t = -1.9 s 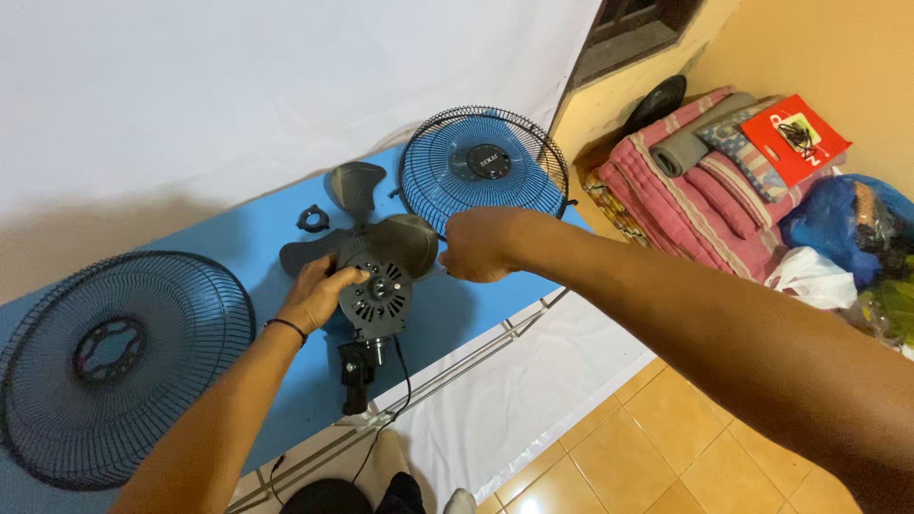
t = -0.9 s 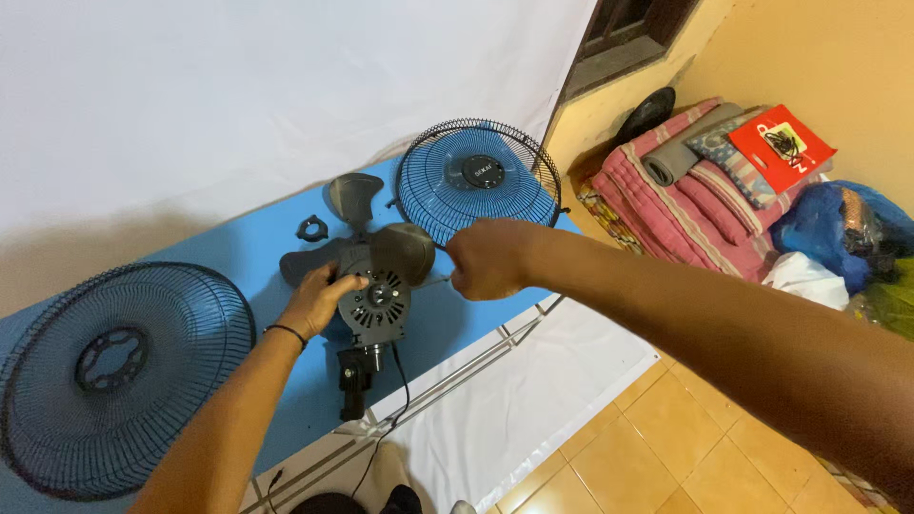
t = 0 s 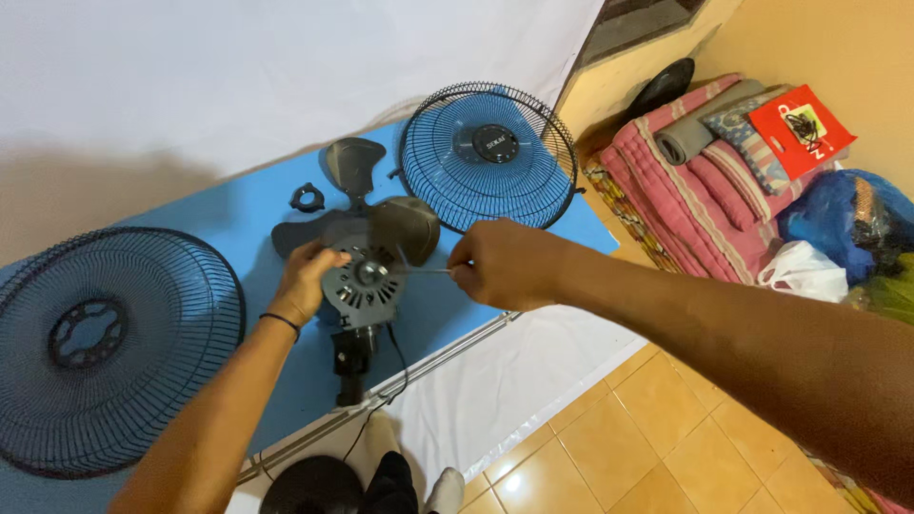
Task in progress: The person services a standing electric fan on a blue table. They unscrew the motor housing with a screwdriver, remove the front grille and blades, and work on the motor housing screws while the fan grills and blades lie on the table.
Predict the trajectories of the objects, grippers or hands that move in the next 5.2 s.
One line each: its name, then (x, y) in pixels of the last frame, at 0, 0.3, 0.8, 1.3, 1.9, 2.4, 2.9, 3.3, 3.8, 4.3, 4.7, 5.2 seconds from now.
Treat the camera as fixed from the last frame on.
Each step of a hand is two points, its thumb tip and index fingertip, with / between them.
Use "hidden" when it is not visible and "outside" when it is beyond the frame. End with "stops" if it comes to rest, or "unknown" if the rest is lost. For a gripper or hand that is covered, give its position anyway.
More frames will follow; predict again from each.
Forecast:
black fan motor housing: (363, 283) (367, 284) (348, 273) (332, 268) (314, 272) (314, 263) (312, 256) (309, 259) (309, 256) (303, 255) (306, 257) (308, 264)
yellow and black screwdriver: (448, 270) (436, 257) (406, 239) (357, 219) (276, 187) (295, 162) (283, 173) (273, 182) (262, 193) (265, 178) (275, 189) (315, 202)
left hand: (339, 252)/(347, 256) (344, 256)/(339, 264) (318, 245)/(332, 250) (303, 249)/(320, 245) (286, 264)/(249, 257) (360, 274)/(323, 215) (353, 287)/(323, 212) (341, 260)/(325, 218) (348, 283)/(330, 219) (342, 277)/(322, 215) (343, 268)/(324, 218) (325, 255)/(335, 241)
right hand: (459, 274)/(472, 285) (455, 264)/(478, 272) (425, 232)/(445, 243) (354, 233)/(382, 212) (248, 153)/(246, 139) (239, 115)/(228, 116) (256, 48)/(279, 124) (266, 68)/(285, 138) (154, 117)/(224, 160) (211, 161)/(253, 145) (228, 157)/(259, 139) (261, 180)/(301, 162)

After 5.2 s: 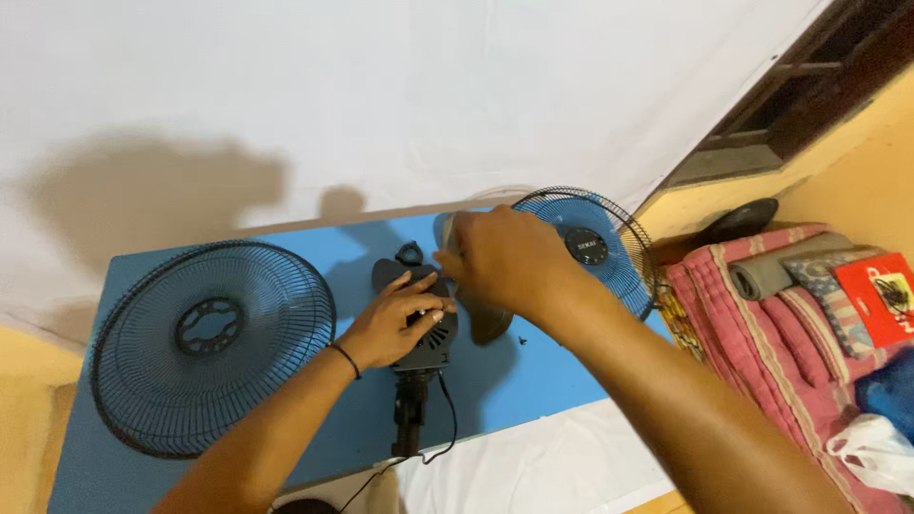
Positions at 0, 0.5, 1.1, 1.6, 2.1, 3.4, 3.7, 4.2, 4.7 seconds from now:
black fan motor housing: (421, 324) (422, 324) (415, 323) (411, 323) (407, 319) (433, 323) (440, 317) (435, 323) (435, 326)
yellow and black screwdriver: (469, 284) (487, 297) (458, 289) (447, 289) (428, 294) (478, 274) (511, 285) (493, 268) (487, 275)
left hand: (440, 321)/(448, 309) (453, 350)/(446, 290) (431, 330)/(438, 291) (428, 330)/(435, 291) (425, 328)/(430, 288) (440, 331)/(440, 287) (448, 330)/(445, 290) (442, 332)/(438, 291) (442, 369)/(439, 295)
right hand: (440, 260)/(468, 251) (487, 301)/(492, 303) (462, 283)/(461, 290) (459, 289)/(457, 291) (429, 281)/(448, 259) (455, 254)/(477, 240) (495, 276)/(472, 250) (482, 251)/(461, 214) (471, 248)/(478, 223)

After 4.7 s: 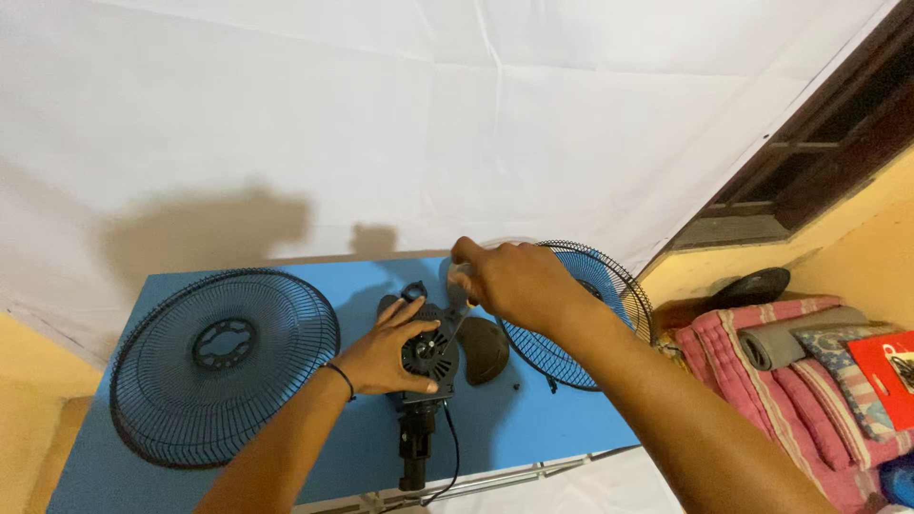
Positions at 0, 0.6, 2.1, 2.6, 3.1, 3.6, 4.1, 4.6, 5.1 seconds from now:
yellow and black screwdriver: (470, 304) (463, 311) (470, 320) (477, 314) (464, 323) (460, 314) (463, 317) (458, 304) (471, 305)
left hand: (429, 395)/(433, 327) (413, 420)/(433, 329) stops
right hand: (457, 279)/(465, 260) (447, 290)/(462, 269) (476, 312)/(449, 274) (463, 325)/(452, 291) (452, 324)/(430, 287) (458, 318)/(441, 289) (456, 322)/(445, 290) (453, 300)/(447, 264) (459, 296)/(470, 258)

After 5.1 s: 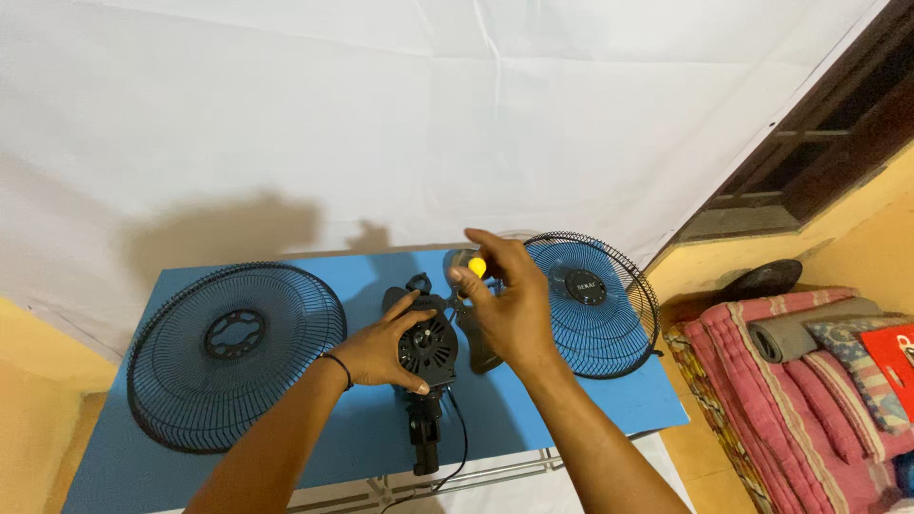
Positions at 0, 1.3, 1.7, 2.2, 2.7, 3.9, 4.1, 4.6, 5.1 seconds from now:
yellow and black screwdriver: (467, 284) (464, 287) (467, 289) (467, 288) (466, 289) (460, 338) (457, 338) stops
left hand: (421, 398)/(433, 315) (421, 400)/(431, 316) (422, 399)/(432, 315) (422, 401)/(431, 316) (422, 401)/(432, 316) (421, 398)/(431, 313) (420, 399)/(431, 314) (421, 399)/(426, 313) (407, 334)/(419, 316)
right hand: (456, 275)/(466, 239) (470, 267)/(475, 243) (467, 270)/(472, 243) (479, 267)/(480, 240) (467, 267)/(470, 245) (437, 343)/(446, 330) (437, 342)/(446, 336) stops

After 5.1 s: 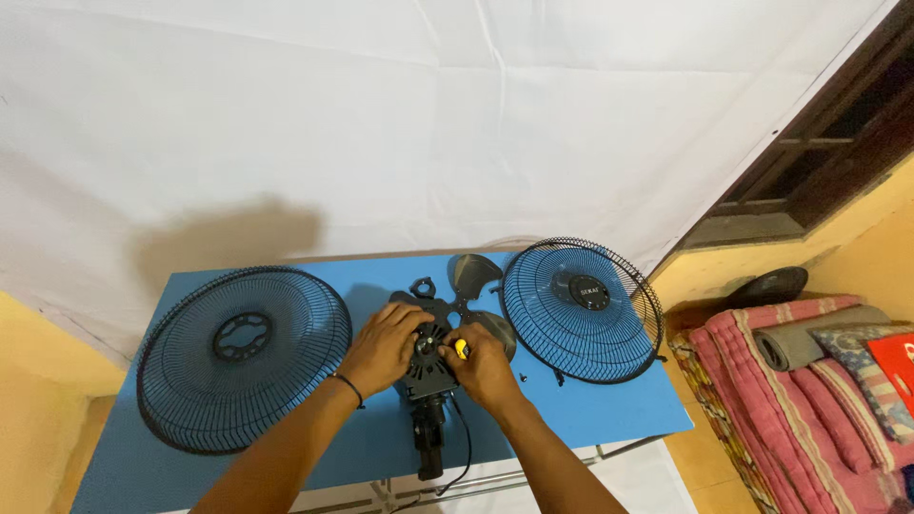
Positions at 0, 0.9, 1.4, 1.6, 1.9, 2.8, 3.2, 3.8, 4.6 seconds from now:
yellow and black screwdriver: (461, 348) (559, 350) (550, 378) (550, 378) (553, 380) (577, 283) (488, 273) (455, 280) (449, 278)
right hand: (441, 350)/(446, 342) (538, 347)/(542, 347) (542, 384)/(544, 373) (544, 384)/(544, 373) (550, 385)/(549, 376) (585, 284)/(577, 267) (505, 249)/(507, 240) (463, 254)/(464, 244) (450, 256)/(453, 245)

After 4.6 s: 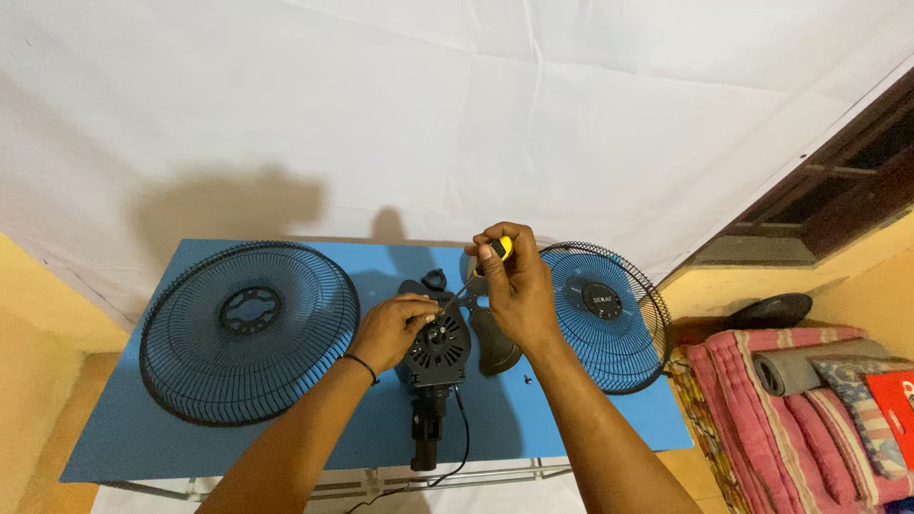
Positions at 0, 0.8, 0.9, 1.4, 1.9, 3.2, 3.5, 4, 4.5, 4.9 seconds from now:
yellow and black screwdriver: (477, 273) (468, 263) (466, 262) (465, 263) (465, 261) (462, 260) (463, 265) (464, 263) (461, 258) (460, 257)
right hand: (481, 250)/(484, 239) (461, 248)/(470, 213) (464, 247)/(468, 209) (466, 246)/(467, 208) (462, 235)/(461, 208) (464, 230)/(466, 202) (466, 233)/(462, 212) (471, 228)/(467, 208) (468, 229)/(464, 205) (469, 227)/(464, 200)

